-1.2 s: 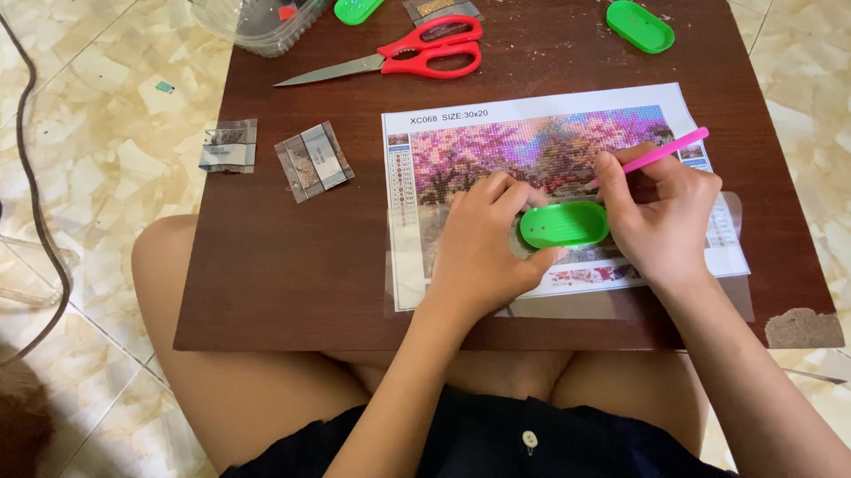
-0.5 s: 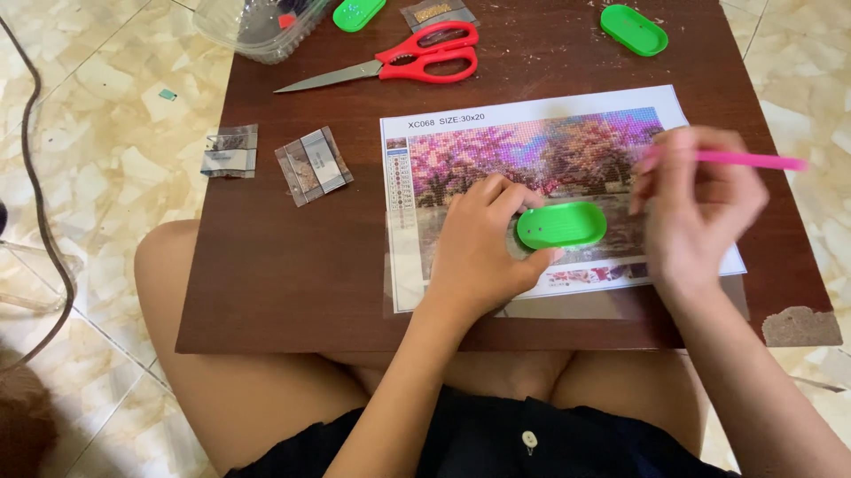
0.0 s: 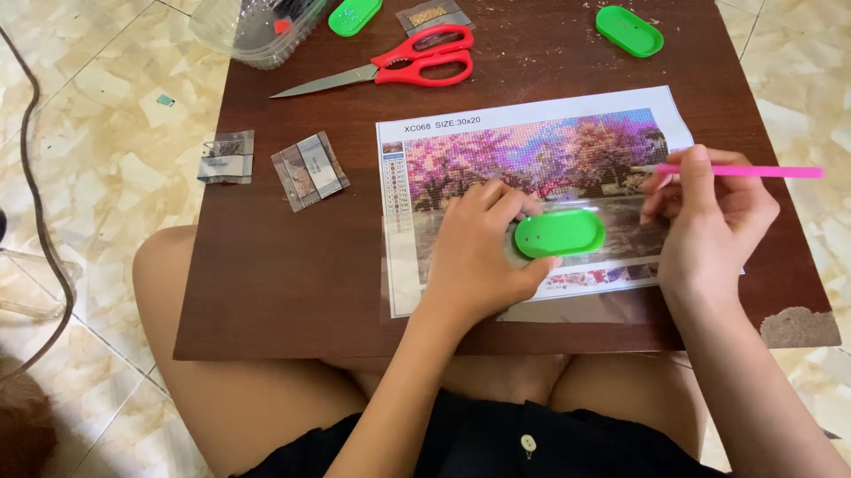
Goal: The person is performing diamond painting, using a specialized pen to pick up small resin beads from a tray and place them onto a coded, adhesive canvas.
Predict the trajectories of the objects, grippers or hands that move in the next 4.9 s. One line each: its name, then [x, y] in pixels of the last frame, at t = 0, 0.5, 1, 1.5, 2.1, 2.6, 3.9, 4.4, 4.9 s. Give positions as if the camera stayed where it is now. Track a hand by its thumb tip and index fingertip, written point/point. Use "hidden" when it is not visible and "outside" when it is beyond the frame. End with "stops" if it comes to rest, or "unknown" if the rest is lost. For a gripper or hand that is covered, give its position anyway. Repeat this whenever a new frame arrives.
pink diamond painting pen: [729, 170] [720, 169] [713, 169] [716, 173] [630, 220] [613, 226] [634, 175] [642, 207] [599, 231]
right hand: [695, 147]/[675, 163] [679, 149]/[663, 176] [675, 150]/[657, 177] [669, 160]/[660, 191] [584, 216]/[576, 232] [567, 222]/[567, 234] [586, 176]/[584, 197] [592, 202]/[584, 225] [552, 226]/[553, 241]

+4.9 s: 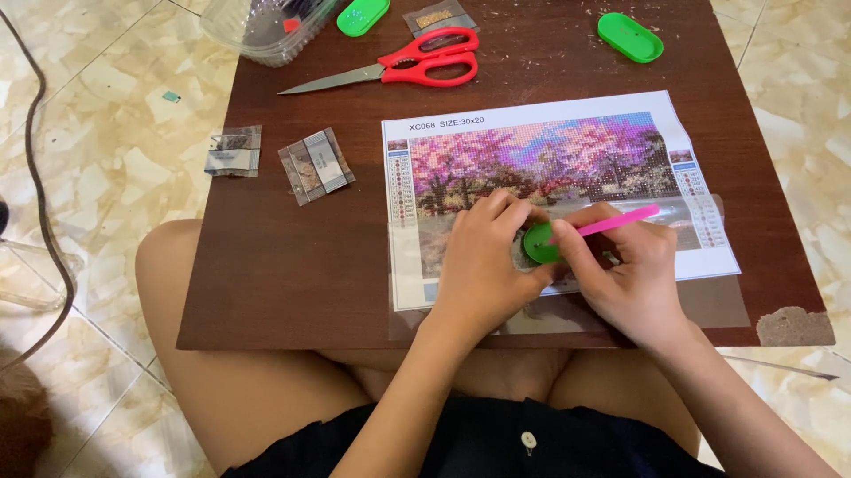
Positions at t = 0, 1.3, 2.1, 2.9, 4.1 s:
pink diamond painting pen: [601, 226] [625, 213] [641, 170] [715, 154] [704, 156]
green oval bead tray: [562, 242] [565, 242] [566, 241] [568, 241] [575, 254]
left hand: [553, 266]/[541, 226] [550, 270]/[541, 227] [561, 270]/[544, 229] [564, 270]/[543, 230] [570, 284]/[545, 244]
right hand: [555, 220]/[556, 235] [578, 206]/[570, 222] [597, 166]/[593, 193] [682, 130]/[666, 165] [665, 141]/[655, 167]

